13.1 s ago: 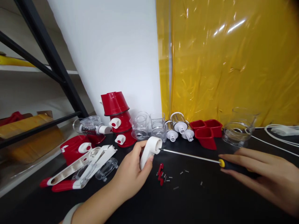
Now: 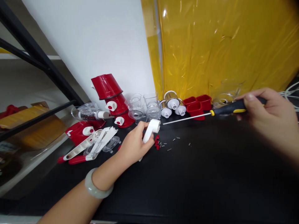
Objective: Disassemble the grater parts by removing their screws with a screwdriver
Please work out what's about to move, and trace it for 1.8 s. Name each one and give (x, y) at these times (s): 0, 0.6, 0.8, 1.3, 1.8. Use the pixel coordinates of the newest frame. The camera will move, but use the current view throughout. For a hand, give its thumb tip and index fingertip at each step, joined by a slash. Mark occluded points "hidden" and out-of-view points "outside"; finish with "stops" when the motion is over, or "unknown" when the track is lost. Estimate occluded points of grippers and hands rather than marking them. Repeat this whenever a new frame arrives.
black and yellow screwdriver: (212, 113) (209, 118) (208, 119) (208, 121) (212, 118)
left hand: (151, 136)/(150, 129) (151, 137)/(149, 128) (159, 141)/(152, 129) stops
right hand: (240, 97)/(238, 101) (236, 101)/(235, 105) (233, 102)/(233, 107) (232, 102)/(230, 107) (242, 98)/(236, 104)

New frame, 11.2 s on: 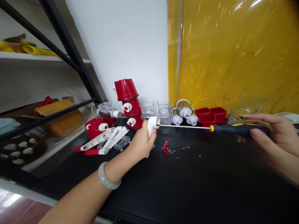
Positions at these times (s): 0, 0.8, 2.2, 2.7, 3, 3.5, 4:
white plastic crank handle: (151, 128) (151, 128) (154, 129) (159, 133) (161, 135) (158, 131) (159, 131)
black and yellow screwdriver: (212, 129) (211, 128) (221, 129) (230, 130) (223, 132) (233, 128) (229, 128)
left hand: (156, 131)/(152, 131) (156, 130)/(152, 131) (158, 133)/(155, 132) (158, 138)/(160, 127) (163, 139)/(165, 130) (162, 135)/(160, 135) (163, 135)/(160, 137)
right hand: (248, 133)/(246, 121) (244, 136)/(244, 115) (256, 124)/(248, 122) (261, 122)/(268, 117) (250, 123)/(258, 120) (269, 122)/(281, 118) (267, 123)/(278, 118)

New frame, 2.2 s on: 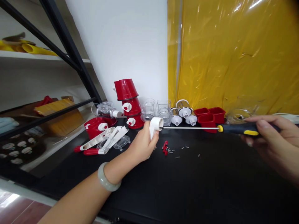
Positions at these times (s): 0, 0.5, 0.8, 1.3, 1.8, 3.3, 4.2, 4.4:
white plastic crank handle: (154, 129) (159, 133) (161, 135) (158, 130) (159, 131) (155, 127) stops
black and yellow screwdriver: (220, 129) (229, 129) (222, 132) (231, 128) (227, 128) hidden (220, 125) (219, 127)
left hand: (158, 132)/(154, 132) (158, 137)/(159, 126) (162, 138)/(165, 130) (162, 134)/(159, 134) (163, 135)/(159, 136) (159, 132)/(157, 131) stops
right hand: (253, 124)/(246, 122) (258, 122)/(266, 117) (248, 123)/(255, 120) (266, 122)/(278, 118) (264, 123)/(275, 118) unknown

